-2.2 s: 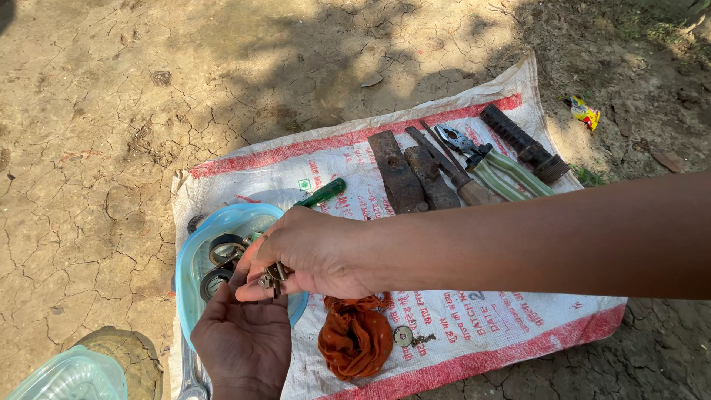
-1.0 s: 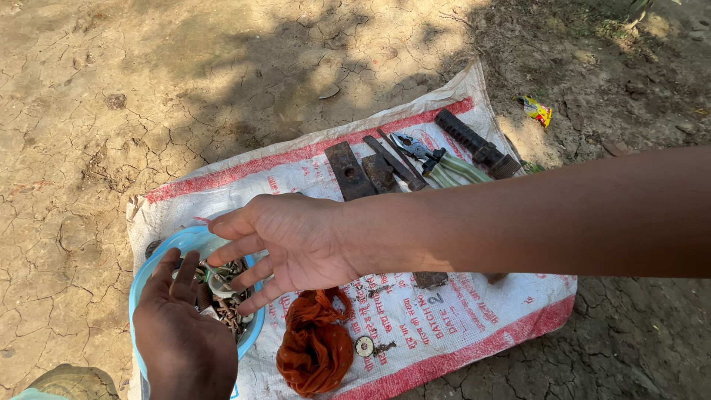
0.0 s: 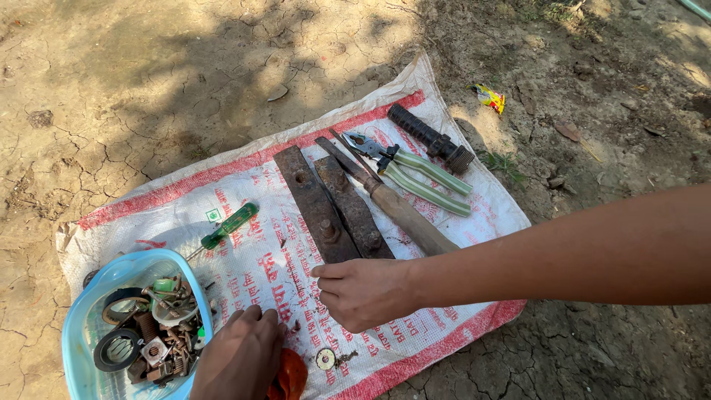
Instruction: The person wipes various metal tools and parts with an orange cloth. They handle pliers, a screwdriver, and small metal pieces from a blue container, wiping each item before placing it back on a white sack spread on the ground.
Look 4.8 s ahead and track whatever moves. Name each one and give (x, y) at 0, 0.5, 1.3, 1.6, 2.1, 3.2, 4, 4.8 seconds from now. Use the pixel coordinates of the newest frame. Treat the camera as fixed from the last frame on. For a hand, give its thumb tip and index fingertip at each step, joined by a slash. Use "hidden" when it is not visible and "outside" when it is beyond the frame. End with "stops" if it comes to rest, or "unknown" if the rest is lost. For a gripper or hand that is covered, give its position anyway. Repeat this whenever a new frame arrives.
orange cloth: (289, 374) (289, 374) (289, 374) (268, 372) (260, 370) (294, 246) (315, 288) (290, 256)
left hand: (279, 331)/(275, 311) (298, 325)/(282, 315) (293, 315)/(289, 307) (269, 299)/(260, 296) (166, 327)/(170, 325) (285, 311)/(263, 252) (204, 365)/(191, 314) (266, 373)/(257, 323)
right hand: (355, 308)/(346, 294) (328, 308)/(328, 298) (324, 318)/(322, 308) (325, 318)/(317, 312) (178, 316)/(172, 309) (295, 241)/(286, 224) (301, 268)/(276, 247) (297, 273)/(293, 270)

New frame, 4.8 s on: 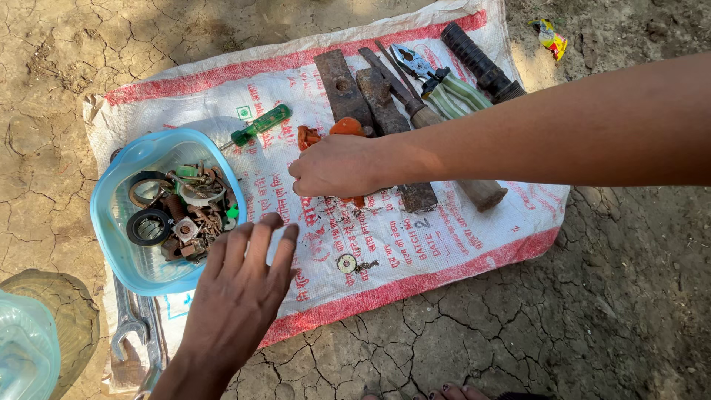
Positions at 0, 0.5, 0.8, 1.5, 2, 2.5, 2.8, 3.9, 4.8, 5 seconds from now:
orange cloth: (338, 144) (338, 144) (338, 144) (338, 144) (338, 144) (338, 144) (338, 144) (331, 133) (302, 177) (289, 193)
round metal washer disc: (347, 263) (347, 263) (327, 271) (299, 266) (248, 258) (180, 247) (190, 237) stops
left hand: (292, 274)/(288, 227) (330, 298)/(345, 270) (295, 307)/(322, 273) (286, 286)/(285, 274) (289, 283)/(293, 262) (167, 237)/(167, 233) (234, 265)/(225, 256) (315, 215)/(308, 182) (245, 235)/(243, 215) (164, 244)/(132, 213)
right hand: (325, 190)/(321, 187) (334, 254)/(324, 244) (345, 275)/(320, 264) (365, 302)/(334, 309) (385, 275)/(371, 279) (253, 225)/(243, 221) (247, 248)/(232, 241) (341, 182)/(341, 180) (316, 178)/(305, 181) (294, 186)/(285, 185)

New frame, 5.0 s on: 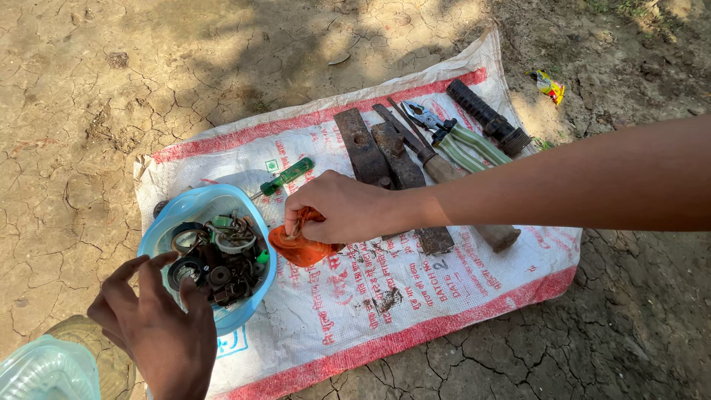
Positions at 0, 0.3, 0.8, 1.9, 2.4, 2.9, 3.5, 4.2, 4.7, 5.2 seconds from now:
blue plastic container of metal parts: (208, 258) (209, 259) (208, 295) (197, 294) stops
orange cloth: (304, 241) (309, 227) (322, 218) (338, 244) (343, 250) (340, 162) (337, 278) (312, 237) (321, 210) (358, 223)
green-handled screwdriver: (269, 188) (269, 188) (269, 188) (281, 190) (270, 160) (271, 182) (241, 193) (336, 237) (275, 207) (221, 248)
left hand: (192, 289)/(167, 262) (183, 318)/(147, 298) (153, 335)/(133, 290) (272, 227)/(269, 197) (272, 174)/(270, 162) (270, 175)/(276, 177) (242, 190)/(247, 187) (259, 252)/(265, 237) (240, 199)/(248, 186) (152, 226)/(167, 213)
right hand: (308, 232)/(300, 231) (313, 228)/(307, 227) (347, 235)/(342, 229) (363, 244)/(359, 230) (350, 261)/(333, 223) (334, 144)/(321, 156) (349, 281)/(339, 273) (304, 251)/(308, 250) (322, 231)/(321, 223) (359, 229)/(363, 231)

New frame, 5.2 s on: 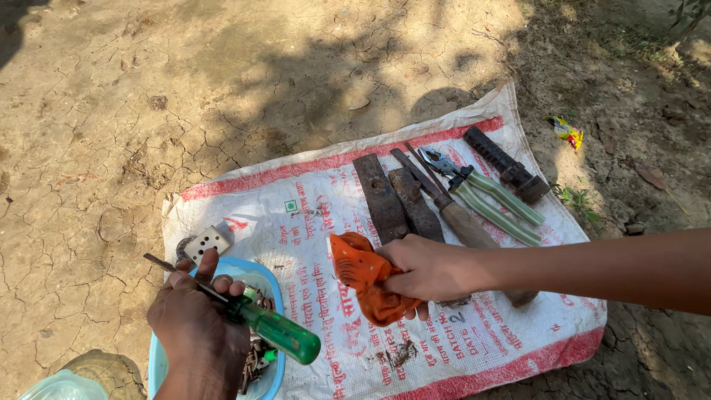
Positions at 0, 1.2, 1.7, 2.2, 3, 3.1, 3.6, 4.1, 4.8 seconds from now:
orange cloth: (372, 280) (394, 311) stops
green-handled screwdriver: (235, 304) (235, 232) (275, 202) (280, 211) (300, 210) (300, 210) (300, 210) (292, 212) (279, 208)
left hand: (174, 278)/(189, 264) (207, 220)/(179, 218) (261, 227)/(261, 215) (276, 230)/(253, 216) (352, 301)/(347, 261) (358, 303)/(350, 265) (326, 276)/(312, 228) (295, 255)/(278, 221) (291, 253)/(255, 215)
right hand: (372, 290)/(377, 289) (313, 273)/(297, 243) (315, 221)/(297, 189) (314, 220)/(305, 211) (407, 251)/(397, 241) (401, 249)/(398, 240) (371, 223)/(357, 208) (331, 211)/(322, 203) (334, 295)/(313, 254)

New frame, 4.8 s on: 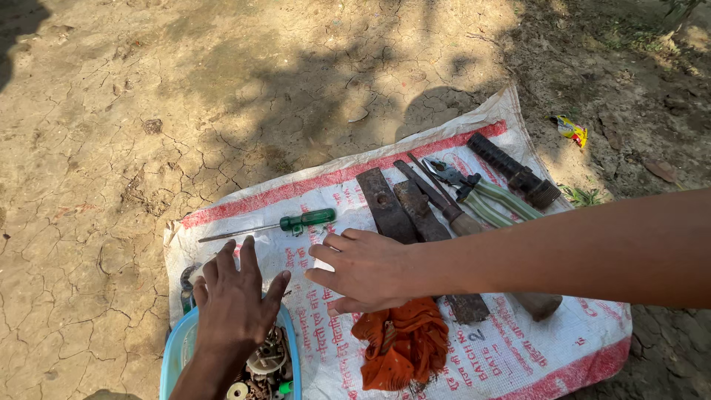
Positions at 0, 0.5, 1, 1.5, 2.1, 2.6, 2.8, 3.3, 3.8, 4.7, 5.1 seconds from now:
blue plastic container of metal parts: (230, 362) (224, 365) (217, 340) (248, 364) (312, 277) (268, 321) (264, 295) (293, 262) (291, 272) (298, 277) (261, 322)
orange cloth: (402, 340) (399, 352) (383, 328) (321, 348) stops
chrome ratchet wrench: hidden hidden hidden (168, 342) (168, 342) (169, 363) (177, 364) (192, 370) (150, 387) stops
open-ended steel spanner: hidden hidden hidden (163, 351) (179, 375) (189, 390) (192, 396) (185, 353) (176, 395) stops
bunch of rusty screws and nails: hidden hidden hidden hidden (267, 356) (267, 356) (267, 356) (267, 356) (267, 338) (250, 361) (111, 371)
left hand: (286, 273)/(246, 236) (297, 354)/(278, 344) (282, 340)/(279, 355) outside/(294, 386) (199, 337)/(172, 334) (193, 368)/(166, 376) (184, 379)/(162, 376) (212, 360)/(200, 356) (268, 354)/(260, 338) (242, 365)/(242, 374) (127, 363)/(146, 381)
right hand: (333, 315)/(309, 272) (385, 351)/(351, 349) (360, 310)/(348, 307) (287, 299)/(306, 286) (356, 267)/(362, 260) (318, 298)/(322, 293) (314, 281)/(319, 280) (339, 253)/(340, 253) (340, 259)/(341, 264) (347, 261)/(347, 264) (311, 297)/(315, 292)

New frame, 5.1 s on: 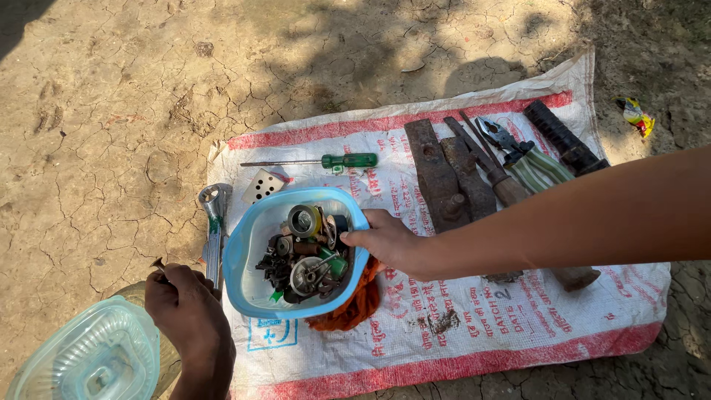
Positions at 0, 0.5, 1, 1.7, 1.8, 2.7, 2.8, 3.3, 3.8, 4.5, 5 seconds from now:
blue plastic container of metal parts: (295, 252) (260, 270) (266, 271) (328, 178) (332, 163) (328, 191) (327, 194) (299, 236) (275, 281) stops
orange cloth: (351, 306) (398, 296) (445, 288) (445, 288) (445, 288) (445, 288) (445, 288) (445, 288) (445, 288) (445, 288) (433, 283)
bunch of rusty screws and nails: (161, 267) (242, 250) (255, 247) (218, 235) (275, 230) (282, 268) (283, 270) (203, 314) (214, 275) (250, 262) (318, 243)
left hand: (176, 263)/(190, 282) (243, 251)/(258, 262) (261, 249)/(271, 256) (234, 219)/(234, 222) (293, 235)/(275, 231) (300, 269)/(282, 281) (295, 276)/(282, 283) (215, 318)/(210, 317) (212, 268)/(212, 261) (245, 255)/(247, 245) (325, 237)/(327, 231)
right hand: (345, 238)/(348, 236) (378, 274)/(390, 252) (322, 244)/(326, 237) (384, 184)/(376, 184) (390, 177)/(380, 179) (381, 202)/(374, 203) (378, 205)/(373, 206) (352, 237)/(351, 226) (329, 253)/(325, 218) (351, 286)/(339, 278) (416, 273)/(403, 271)

